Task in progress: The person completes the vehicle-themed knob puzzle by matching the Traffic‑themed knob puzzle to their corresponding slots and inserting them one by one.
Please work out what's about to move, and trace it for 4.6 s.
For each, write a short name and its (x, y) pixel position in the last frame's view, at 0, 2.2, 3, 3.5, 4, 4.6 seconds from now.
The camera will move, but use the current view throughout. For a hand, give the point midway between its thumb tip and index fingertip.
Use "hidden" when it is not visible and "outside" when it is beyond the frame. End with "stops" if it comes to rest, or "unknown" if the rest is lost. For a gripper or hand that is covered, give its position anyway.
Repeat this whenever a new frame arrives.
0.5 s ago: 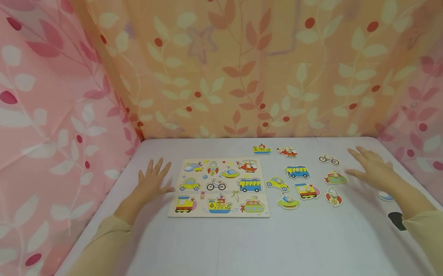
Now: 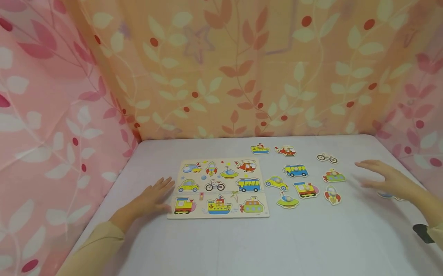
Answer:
blue and yellow airplane puzzle piece: (390, 195) hidden hidden (382, 191) (373, 185) (360, 180)

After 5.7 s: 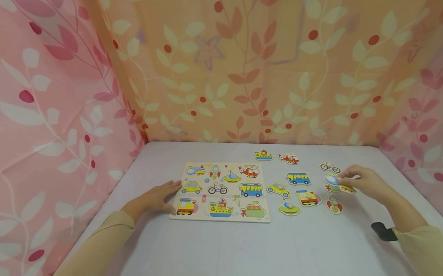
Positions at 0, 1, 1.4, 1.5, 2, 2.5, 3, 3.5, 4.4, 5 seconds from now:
blue and yellow airplane puzzle piece: (339, 183) (323, 178) (317, 176) (315, 176) (305, 175) (296, 174) (289, 174) (280, 174) (266, 172) (256, 171)
right hand: (338, 181) (321, 176) (316, 175) (314, 175) (303, 173) (295, 172) (287, 171) (279, 171) (265, 170) (257, 169)

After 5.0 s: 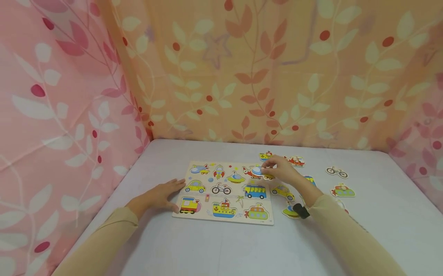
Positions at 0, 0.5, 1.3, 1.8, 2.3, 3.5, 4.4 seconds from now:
blue and yellow airplane puzzle piece: (261, 172) (254, 172) (244, 171) (235, 170) (229, 170) (216, 168) (205, 168)
right hand: (261, 171) (253, 169) (243, 169) (235, 167) (228, 168) (216, 166) (205, 166)

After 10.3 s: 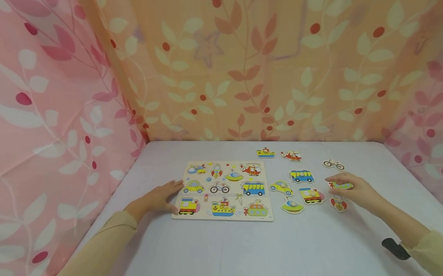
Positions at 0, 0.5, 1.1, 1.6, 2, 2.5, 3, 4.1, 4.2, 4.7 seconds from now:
red-finned rocket puzzle piece: (338, 203) (338, 203) (339, 202) (339, 202) (340, 198) (337, 188) (328, 184) (297, 177) (295, 177) (282, 175)
right hand: (328, 186) (337, 196) (338, 202) (339, 203) (340, 197) (337, 190) (327, 185) (297, 179) (293, 178) (280, 176)

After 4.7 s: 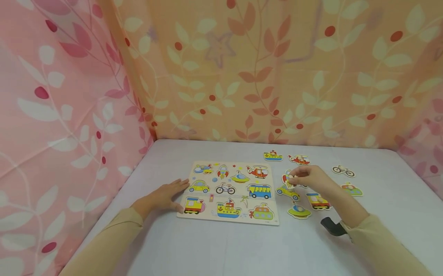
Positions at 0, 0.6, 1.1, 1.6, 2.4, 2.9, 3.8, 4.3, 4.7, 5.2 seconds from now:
red-finned rocket puzzle piece: (289, 179) (276, 177) (265, 175) (255, 172) (241, 170) (235, 170) (224, 171) stops
right hand: (288, 179) (274, 177) (263, 174) (254, 172) (239, 171) (234, 171) (224, 170) (221, 172) (221, 171) (233, 168)

